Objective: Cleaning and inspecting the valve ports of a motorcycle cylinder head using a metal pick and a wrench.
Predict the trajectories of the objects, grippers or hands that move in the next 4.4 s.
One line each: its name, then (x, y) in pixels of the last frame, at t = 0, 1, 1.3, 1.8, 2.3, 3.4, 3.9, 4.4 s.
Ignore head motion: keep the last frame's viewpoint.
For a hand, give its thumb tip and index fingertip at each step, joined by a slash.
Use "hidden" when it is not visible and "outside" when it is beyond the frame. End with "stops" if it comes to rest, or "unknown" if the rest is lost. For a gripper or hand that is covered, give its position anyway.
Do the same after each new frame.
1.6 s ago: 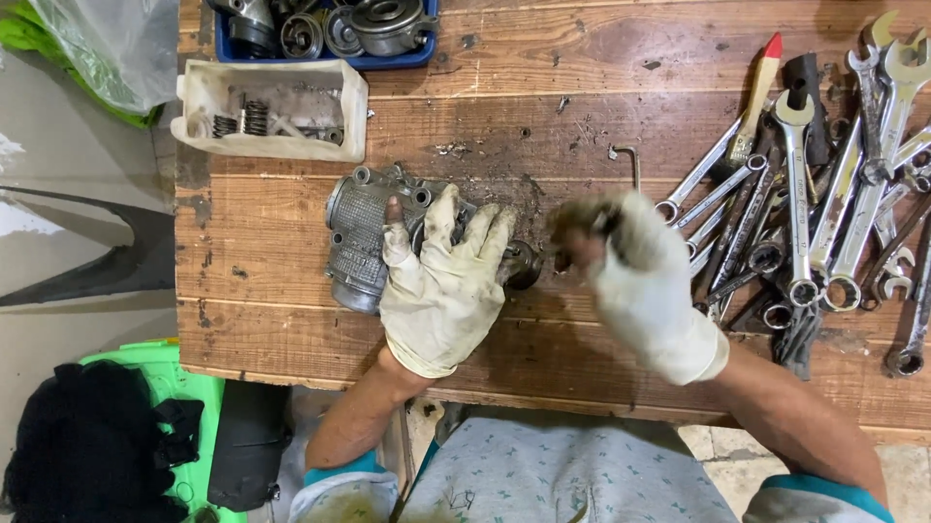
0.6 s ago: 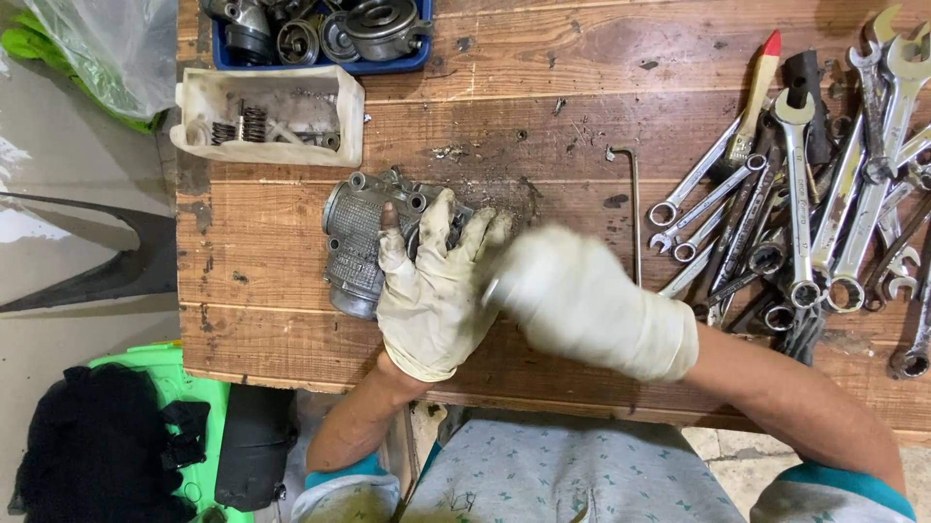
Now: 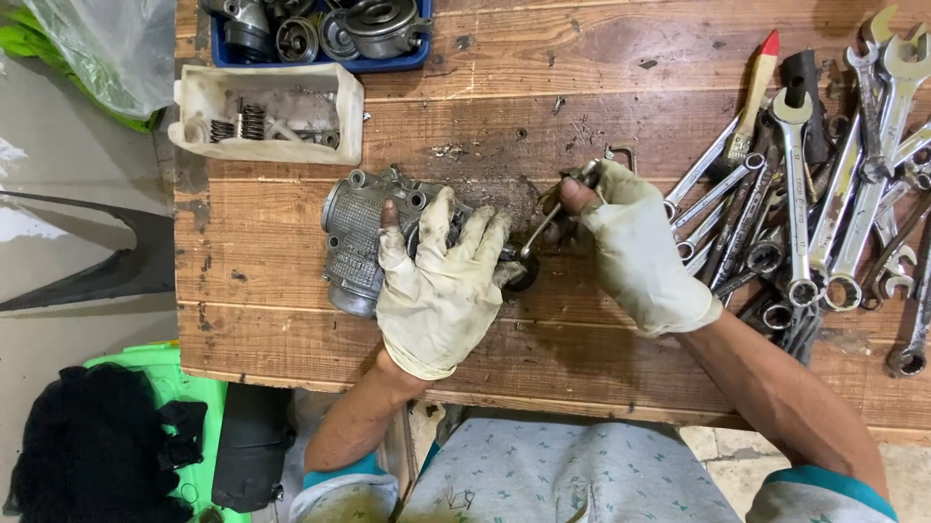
small silver combination wrench: (554, 212) (569, 239) (574, 248) (545, 210) (485, 307) (540, 208) (573, 253) (548, 209)
left hand: (492, 283)/(500, 226) (512, 283)/(508, 216) (476, 277)/(485, 222) (485, 279)/(501, 216) (505, 268)/(509, 215) (489, 277)/(501, 221) (450, 252)/(460, 205) (492, 279)/(501, 214)
right hand: (568, 187)/(577, 184) (493, 293)/(478, 292) (570, 259)/(541, 272) (545, 180)/(554, 187) (526, 288)/(483, 279) (539, 194)/(544, 193) (555, 266)/(531, 254) (553, 181)/(559, 181)

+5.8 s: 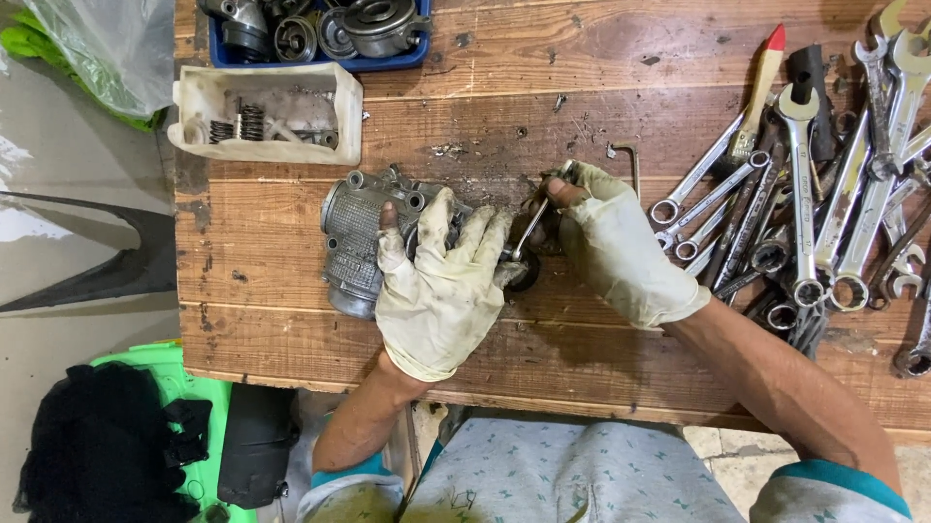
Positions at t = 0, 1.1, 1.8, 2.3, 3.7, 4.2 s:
small silver combination wrench: (541, 209) (554, 214) (561, 218) (566, 220) (566, 211) (544, 208)
right hand: (538, 187)/(533, 188) (563, 196)/(559, 190) (499, 294)/(493, 290) (576, 205)/(572, 202) (574, 191)/(574, 196) (533, 188)/(532, 187)

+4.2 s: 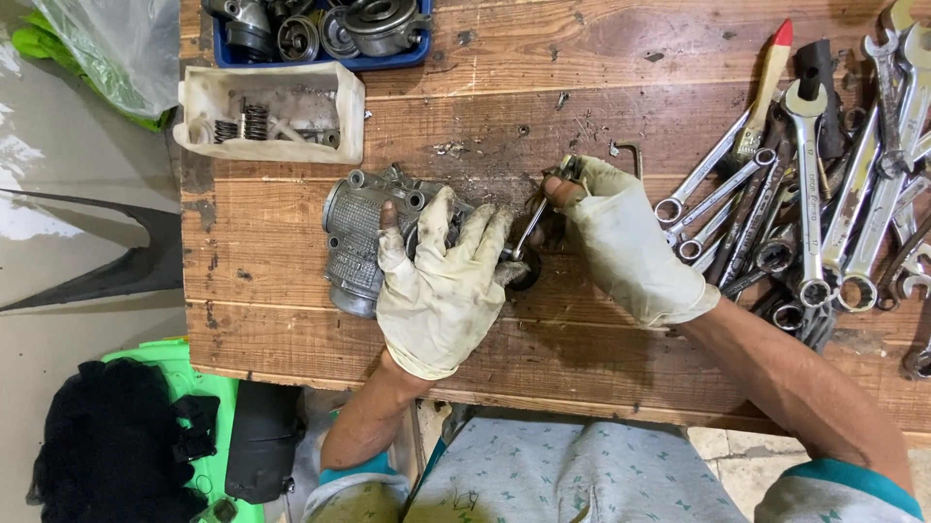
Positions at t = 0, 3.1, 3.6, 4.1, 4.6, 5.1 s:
grey motorcycle cylinder head: (404, 244) (421, 242) (423, 242) (414, 242) (405, 240) (404, 239)
small silver combination wrench: (541, 208) (585, 256) (585, 256) (585, 256) hidden hidden
left hand: (505, 282)/(490, 222) (524, 262)/(514, 209) (525, 263)/(514, 209) (520, 261)/(506, 206) (505, 270)/(495, 211) (497, 275)/(492, 213)

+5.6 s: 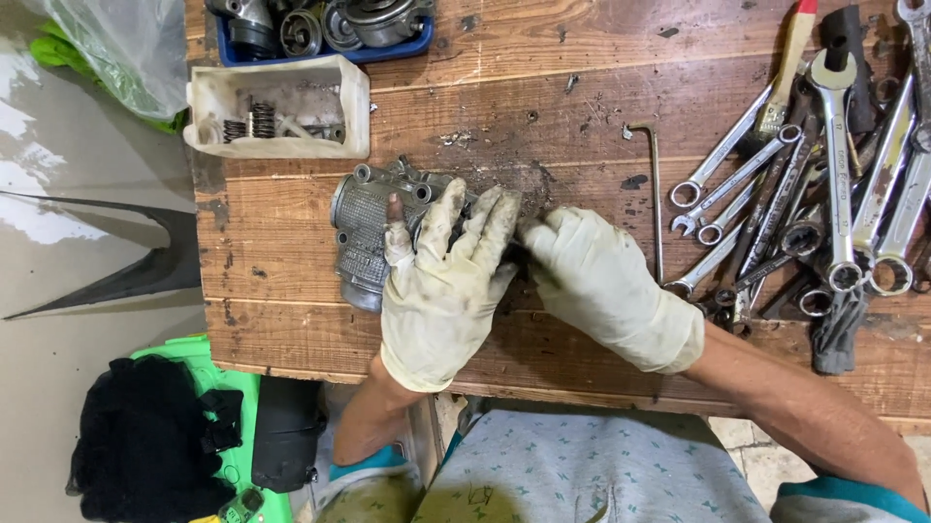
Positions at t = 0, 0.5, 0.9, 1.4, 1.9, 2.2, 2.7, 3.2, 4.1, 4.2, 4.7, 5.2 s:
long metal bolt: hidden (515, 241) (513, 240) (514, 241) (513, 240) (512, 240) (515, 241) (515, 238) (517, 240) (518, 246) (552, 267) (607, 25)
left hand: (508, 266)/(508, 198) (446, 209)/(436, 158) (444, 209)/(435, 162) (443, 211)/(434, 163) (446, 216)/(437, 167) (447, 217)/(438, 167) (446, 214)/(439, 162) (450, 217)/(439, 168) (453, 220)/(442, 170) (453, 220)/(441, 171) (450, 222)/(440, 175) (445, 223)/(437, 169)
right hand: (541, 258)/(534, 242) (531, 255)/(531, 232) (538, 257)/(538, 241) (513, 259)/(545, 247) (542, 253)/(546, 249) (544, 258)/(537, 246) (539, 258)/(532, 234) (534, 257)/(546, 255) (538, 250)/(543, 255) (545, 260)/(544, 256) (588, 297)/(590, 277) (628, 54)/(624, 58)

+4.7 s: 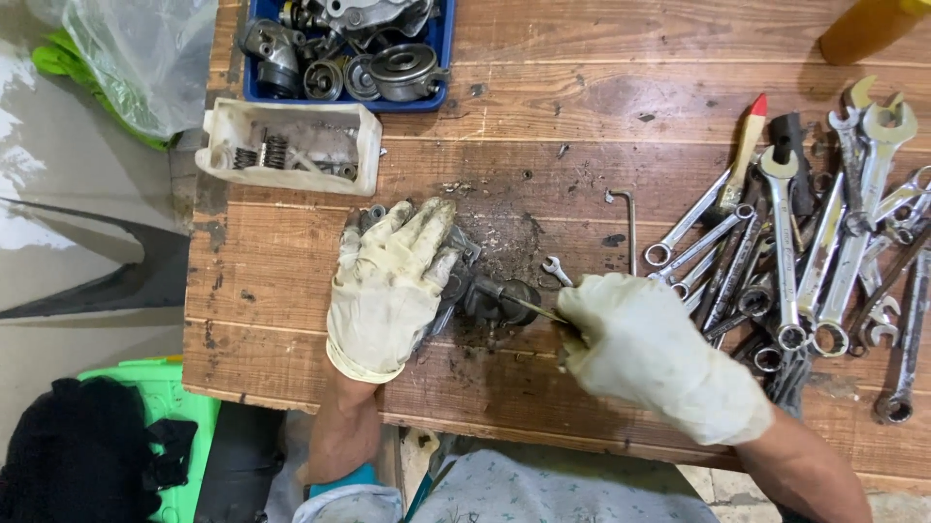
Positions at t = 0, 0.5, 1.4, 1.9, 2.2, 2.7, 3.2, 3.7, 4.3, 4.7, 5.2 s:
long metal bolt: (543, 311) (601, 112) (698, 34) (678, 58) (668, 68) (702, 52) (696, 50) (719, 47) (702, 74) stops
left hand: (452, 262)/(447, 220) (448, 263)/(447, 215) (458, 274)/(459, 234) (448, 271)/(452, 239) (455, 266)/(451, 221) (452, 264)/(450, 218) (451, 264)/(451, 220) (453, 266)/(453, 222) (449, 263)/(460, 235) (456, 260)/(442, 209) (425, 294)/(399, 221)
right hand: (572, 341)/(576, 323) (616, 134)/(612, 137) (707, 43)/(718, 54) (719, 43)/(737, 50) (685, 66)/(708, 71) (681, 77)/(710, 79) (674, 59)/(705, 61) (695, 47)/(725, 55) (700, 88)/(697, 79) (572, 323)/(553, 283) (514, 342)/(516, 268)

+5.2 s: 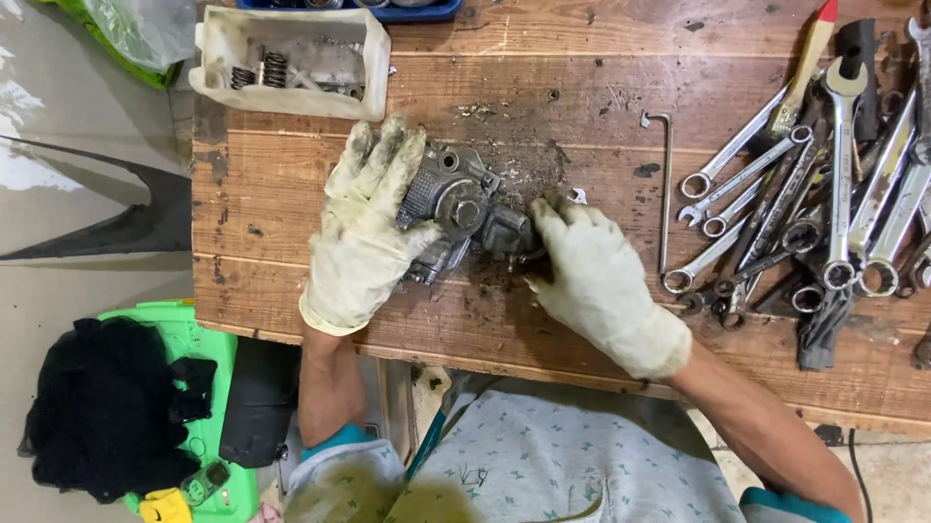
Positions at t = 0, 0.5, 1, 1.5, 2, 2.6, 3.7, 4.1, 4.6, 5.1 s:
grey motorcycle cylinder head: (444, 212) (438, 211) (457, 224) (459, 259) (465, 237) (443, 242) (444, 234) stops
small silver combination wrench: (580, 199) (580, 199) (580, 199) (580, 199) (593, 219) (589, 213) (515, 267) (552, 234) (543, 282) (487, 276)
left hand: (443, 223)/(415, 140) (400, 189)/(381, 137) (391, 240)/(369, 193) (473, 277)/(370, 144) (495, 240)/(492, 126) (491, 222)/(399, 90) (482, 226)/(453, 111) (480, 229)/(461, 109) (482, 230)/(453, 118) (486, 229)/(454, 108)
right hand: (534, 282)/(539, 202) (543, 272)/(543, 226) (580, 181)/(539, 173) (532, 213)/(493, 171) (600, 248)/(610, 222) (601, 248)/(592, 226) (505, 264)/(507, 272) (546, 243)/(523, 232) (543, 279)/(542, 286) (477, 268)/(475, 259)

